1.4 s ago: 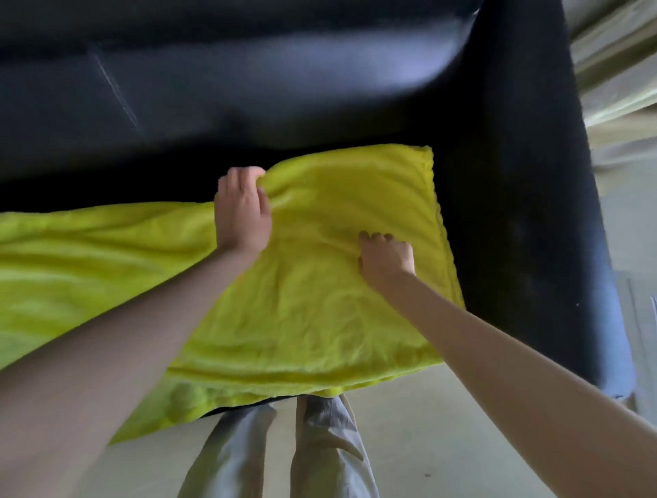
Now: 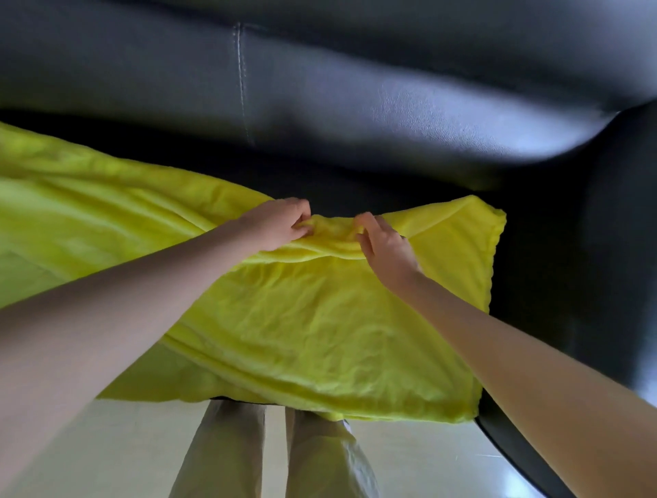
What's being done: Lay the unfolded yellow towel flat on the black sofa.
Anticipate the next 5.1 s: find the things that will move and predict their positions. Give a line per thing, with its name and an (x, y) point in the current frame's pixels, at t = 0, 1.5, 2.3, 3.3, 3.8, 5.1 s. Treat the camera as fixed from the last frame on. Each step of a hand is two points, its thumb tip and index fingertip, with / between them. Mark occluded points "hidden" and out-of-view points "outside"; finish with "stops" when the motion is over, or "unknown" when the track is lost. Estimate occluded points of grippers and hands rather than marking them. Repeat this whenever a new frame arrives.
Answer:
yellow towel: (133, 231) (159, 218) (173, 219) (139, 266) (35, 232) (29, 214)
left hand: (312, 225)/(305, 219) (340, 193)/(330, 192) (346, 200)/(338, 183) (308, 243)/(311, 218) (237, 214)/(233, 213) (241, 167)/(239, 170)
right hand: (359, 234)/(359, 224) (420, 225)/(451, 199) (424, 227)/(459, 200) (424, 226)/(440, 202) (282, 230)/(301, 205) (280, 238)/(359, 234)

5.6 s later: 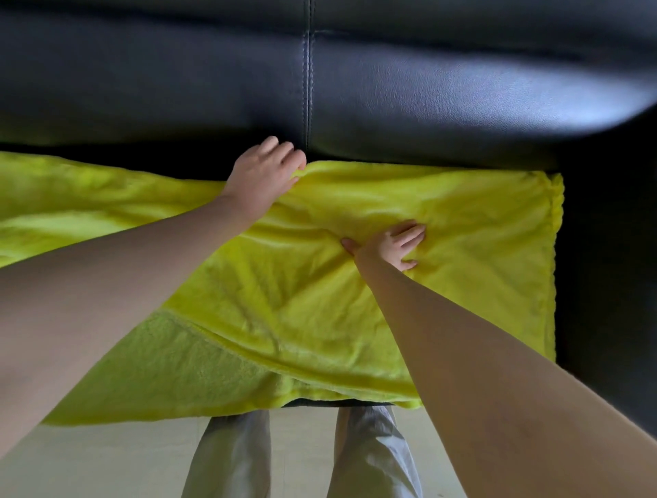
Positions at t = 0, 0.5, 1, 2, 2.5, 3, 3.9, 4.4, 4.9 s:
yellow towel: (123, 226) (146, 243) (192, 254) (92, 248) (105, 238) (106, 218) (118, 249) (121, 233) (125, 260)
left hand: (294, 174)/(293, 168) (335, 216)/(348, 177) (364, 234)/(369, 176) (238, 211)/(237, 196) (243, 202)/(243, 195) (235, 173)/(231, 172) (271, 199)/(266, 191) (260, 155)/(254, 162) (267, 201)/(262, 182)
right hand: (342, 240)/(419, 225) (378, 208)/(419, 220) (506, 203)/(534, 181) (252, 248)/(280, 217) (255, 250)/(286, 210) (256, 249)/(286, 212) (259, 247)/(287, 205) stops

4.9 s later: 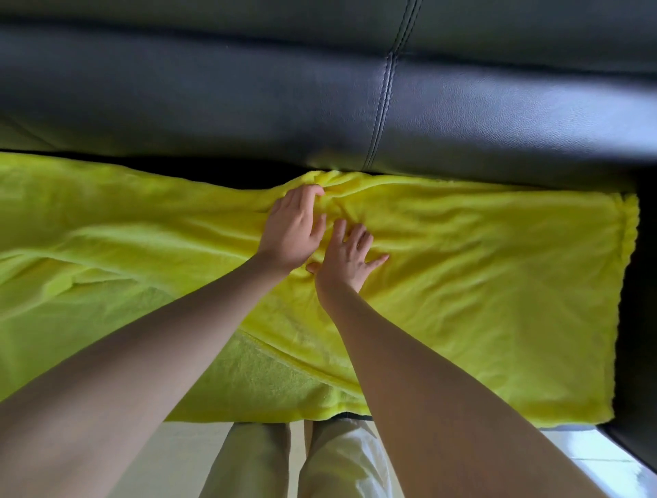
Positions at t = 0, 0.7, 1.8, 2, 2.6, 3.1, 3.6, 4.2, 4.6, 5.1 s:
yellow towel: (185, 272) (199, 282) (202, 285) (200, 291) (180, 297) (170, 324) (170, 312) (137, 324) (159, 355) (188, 360)
left hand: (321, 217)/(317, 196) (247, 211)/(243, 200) (186, 247)/(183, 237) (157, 274)/(164, 303) (118, 266)/(127, 273) (90, 350)/(110, 344) (124, 390)/(134, 388) (283, 417)/(285, 429) (332, 399)/(338, 417) (335, 412)/(323, 405)
right hand: (312, 262)/(342, 219) (306, 265)/(342, 217) (297, 274)/(319, 243) (247, 311)/(253, 312) (232, 321)/(230, 332) (254, 384)/(256, 398) (256, 406)/(257, 419) (334, 412)/(329, 416) (446, 406)/(447, 421) (489, 425)/(487, 427)

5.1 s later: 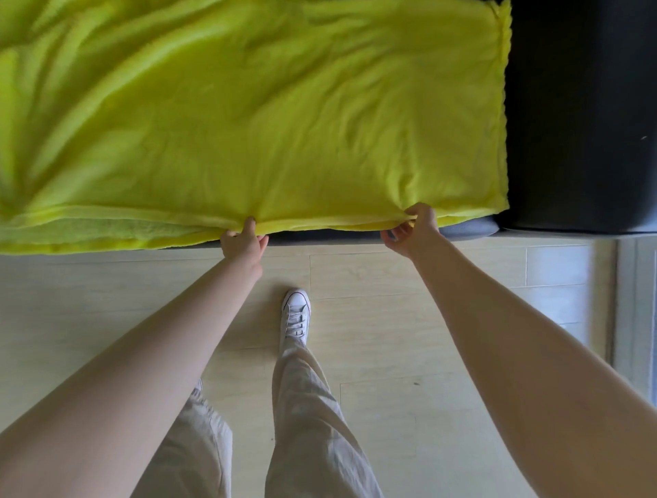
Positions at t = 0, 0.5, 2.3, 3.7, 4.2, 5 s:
yellow towel: (56, 98) (82, 96) outside outside outside outside
left hand: (251, 217)/(244, 227) (258, 222)/(242, 228) outside outside outside outside
right hand: (400, 213)/(398, 215) (453, 188)/(458, 197) (112, 199)/(109, 207) (172, 233)/(163, 237) (101, 262)/(111, 257) outside

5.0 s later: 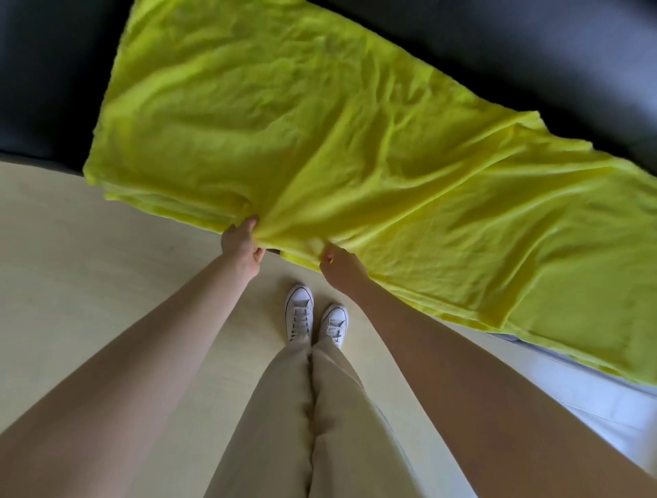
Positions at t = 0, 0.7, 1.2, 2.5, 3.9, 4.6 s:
yellow towel: (431, 200) (420, 180) (408, 116) (424, 205) (401, 184) (389, 156)
left hand: (259, 214)/(252, 217) (169, 164)/(130, 159) (144, 184)/(108, 144) (380, 94)/(394, 70) (379, 149)/(396, 112) (326, 256)/(340, 250)
right hand: (330, 262)/(321, 253) (305, 163)/(302, 156) (235, 77)/(247, 38) (435, 124)/(456, 109) (488, 232)/(515, 238) (436, 287)/(438, 295)

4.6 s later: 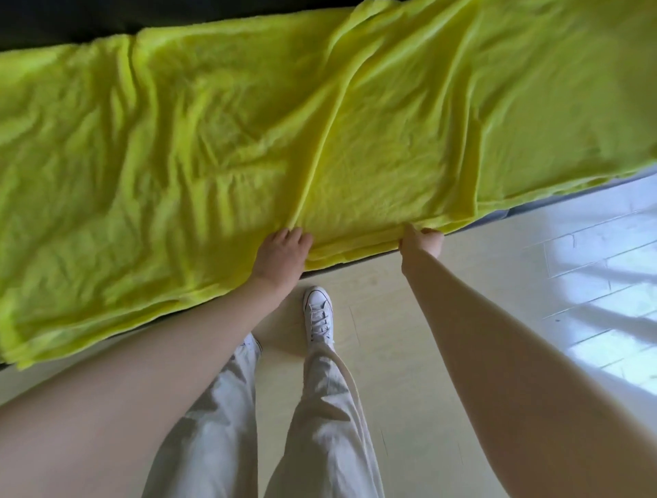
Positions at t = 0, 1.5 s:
yellow towel: (282, 139) (299, 146)
left hand: (290, 273)/(297, 259) (408, 250)/(404, 246)
right hand: (406, 226)/(413, 232) (552, 210)/(549, 212)

